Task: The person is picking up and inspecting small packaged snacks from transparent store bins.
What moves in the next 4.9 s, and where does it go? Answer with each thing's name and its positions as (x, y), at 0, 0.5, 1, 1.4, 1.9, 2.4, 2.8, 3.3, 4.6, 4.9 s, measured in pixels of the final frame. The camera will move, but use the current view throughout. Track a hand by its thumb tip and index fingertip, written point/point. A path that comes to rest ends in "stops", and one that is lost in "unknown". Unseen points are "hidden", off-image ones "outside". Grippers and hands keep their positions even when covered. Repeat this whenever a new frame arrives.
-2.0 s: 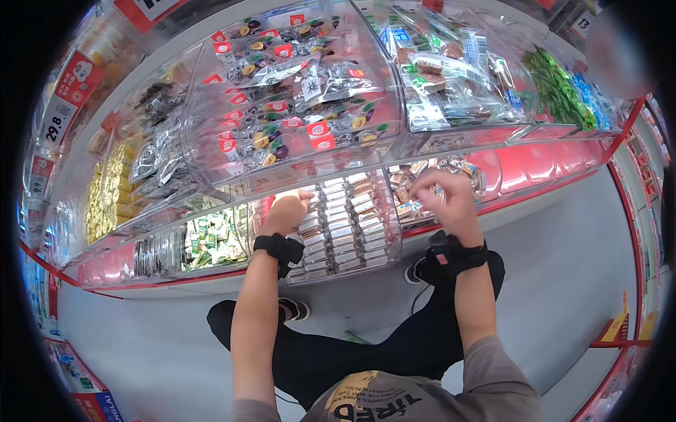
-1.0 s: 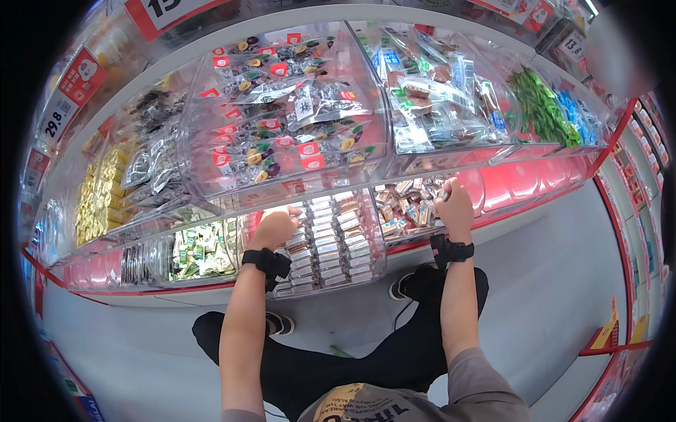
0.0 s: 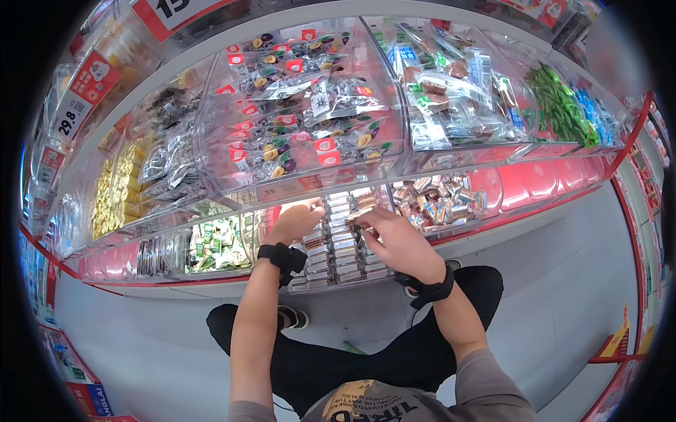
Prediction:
small brown and white wrapped snack: (360, 216) (349, 223) (351, 223) (341, 225) (340, 224) (323, 214) (321, 222) hidden hidden hidden
left hand: (321, 211)/(320, 212) (319, 213)/(319, 213) (315, 214)/(318, 214) (318, 211)/(326, 205) (319, 217)/(326, 202) (323, 222)/(325, 210) (324, 228)/(322, 215) (313, 209)/(306, 203) (310, 202)/(307, 200) (314, 200)/(307, 202)
right hand: (367, 237)/(361, 225) (352, 250)/(351, 240) (357, 248)/(357, 236) (354, 244)/(354, 236) (352, 247)/(344, 227) (349, 249)/(340, 224) (346, 254)/(339, 221) (346, 252)/(339, 221) (409, 213)/(401, 194) (404, 217)/(395, 196)

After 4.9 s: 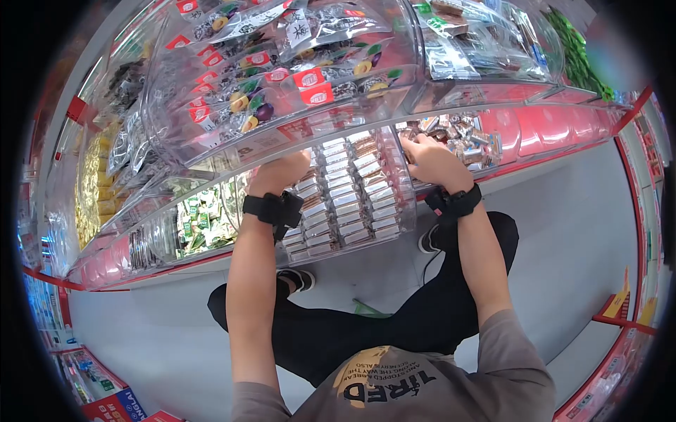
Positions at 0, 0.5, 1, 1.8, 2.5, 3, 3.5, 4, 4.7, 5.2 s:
small brown and white wrapped snack: hidden (416, 134) (414, 138) (355, 176) (345, 166) (338, 159) hidden hidden hidden hidden
left hand: (305, 152)/(297, 155) (305, 153)/(305, 153) (307, 156)/(311, 154) (317, 157)/(314, 159) (347, 176)/(316, 173) (347, 170)/(322, 160) (302, 153)/(295, 148) (303, 156)/(285, 161) (298, 161)/(284, 157) (296, 148)/(283, 145)
right hand: (411, 163)/(399, 140) (416, 140)/(418, 127) (422, 137)/(428, 140) (381, 173)/(377, 159) (347, 221)/(347, 203) (345, 225)/(345, 206) stops

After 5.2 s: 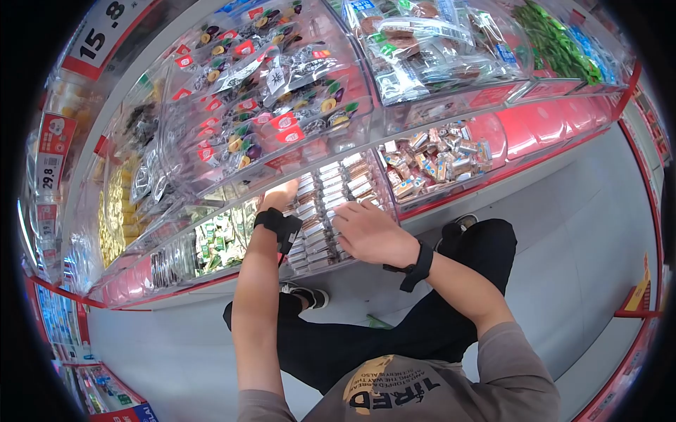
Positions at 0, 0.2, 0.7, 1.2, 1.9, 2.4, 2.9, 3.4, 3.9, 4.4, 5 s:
small brown and white wrapped snack: hidden hidden hidden hidden (405, 153) (408, 165) (349, 180) (333, 221) (342, 215) (336, 205) (327, 201)
left hand: (299, 175)/(288, 172) (300, 176)/(290, 173) (301, 172)/(293, 173) (300, 173)/(291, 174) (296, 179)/(298, 173) (301, 179)/(302, 173) (306, 182)/(303, 180) (307, 183)/(303, 183) (314, 181)/(315, 178) (317, 182)/(315, 186) (322, 218)/(315, 193)
right hand: (343, 240)/(340, 227) (344, 240)/(340, 226) (414, 159)/(408, 159) (409, 162)/(409, 152) (408, 155)/(404, 151) (411, 166)/(410, 167) (369, 198)/(359, 194) (360, 216)/(352, 209) (339, 243)/(339, 223) (343, 213)/(338, 193) (345, 218)/(336, 195)

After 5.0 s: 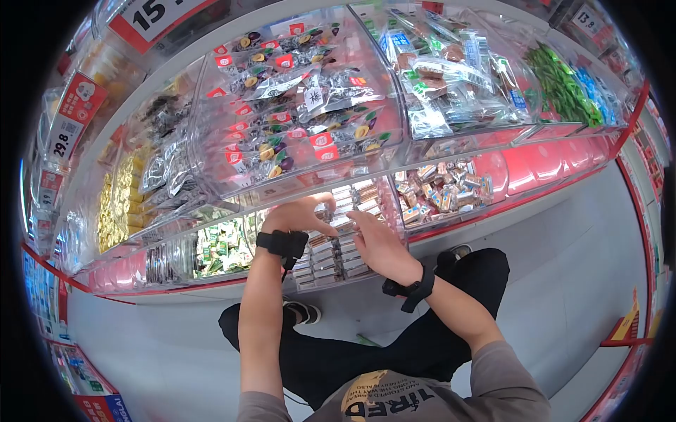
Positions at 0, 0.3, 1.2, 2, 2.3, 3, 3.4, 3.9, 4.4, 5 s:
small brown and white wrapped snack: (341, 219) (321, 208) hidden hidden hidden hidden hidden hidden hidden hidden
small brown and white wrapped snack: hidden hidden hidden hidden hidden hidden (420, 179) (372, 212) (376, 196) hidden
left hand: (333, 235)/(328, 211) (331, 221)/(326, 211) (306, 191)/(295, 190) (307, 190)/(298, 185) (312, 188)/(303, 186) (323, 191)/(311, 191) (314, 190)/(306, 189) (320, 195)/(314, 190) (327, 206)/(318, 194) (325, 213)/(326, 202)
right hand: (356, 237)/(351, 214) (353, 243)/(348, 217) (351, 247)/(348, 224) (349, 247)/(343, 231) (430, 196)/(427, 191) (403, 204)/(397, 179) (412, 179)/(419, 173) (382, 216)/(377, 191) (392, 208)/(385, 199) (339, 270)/(344, 240)

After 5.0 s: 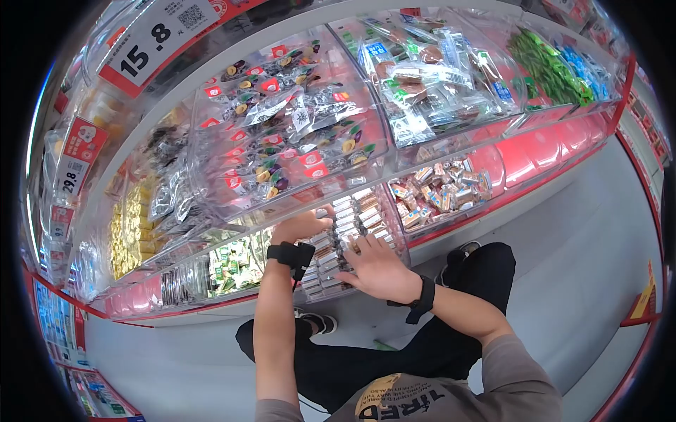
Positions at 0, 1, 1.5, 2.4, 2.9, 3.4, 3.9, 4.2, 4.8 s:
small brown and white wrapped snack: hidden hidden hidden hidden hidden hidden (436, 179) (415, 215) (381, 216)
left hand: (327, 225)/(328, 214) (338, 228)/(331, 213) (310, 203)/(301, 197) (306, 195)/(296, 189) (317, 196)/(306, 190) (313, 195)/(305, 195) (316, 196)/(308, 195) (316, 198)/(308, 198) (317, 205)/(307, 202)
right hand: (344, 279)/(347, 250) (349, 266)/(349, 226) (353, 265)/(347, 229) (353, 265)/(349, 233) (428, 199)/(420, 197) (458, 188)/(467, 171) (441, 178)/(435, 172) (411, 201)/(392, 202) (355, 254)/(346, 243)

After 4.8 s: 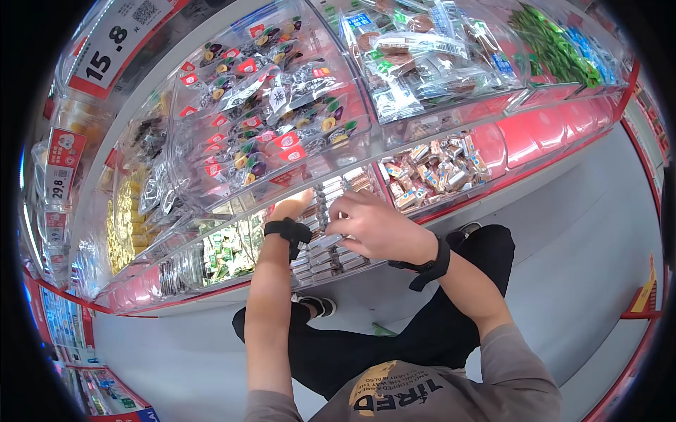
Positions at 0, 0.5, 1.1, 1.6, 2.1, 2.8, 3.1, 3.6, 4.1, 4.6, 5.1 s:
small brown and white wrapped snack: (370, 199) (344, 200) (339, 203) (333, 200) (321, 186) hidden hidden hidden hidden hidden hidden
left hand: (308, 187)/(299, 184) (315, 205)/(314, 189) (331, 205)/(339, 184) (327, 207)/(320, 193) (322, 195)/(314, 185) (298, 172)/(286, 170) (293, 173)/(287, 174) (283, 178)/(277, 175) (286, 177)/(278, 171) (305, 171)/(296, 170) (307, 173)/(296, 175)
right hand: (342, 241)/(331, 229) (362, 223)/(353, 209) (336, 257)/(344, 214) (339, 255)/(348, 219) (342, 253)/(347, 226) (343, 254)/(347, 231) (344, 256)/(347, 232) (344, 256)/(347, 232) (344, 255)/(347, 233) (343, 254)/(347, 236) (459, 159)/(460, 158)

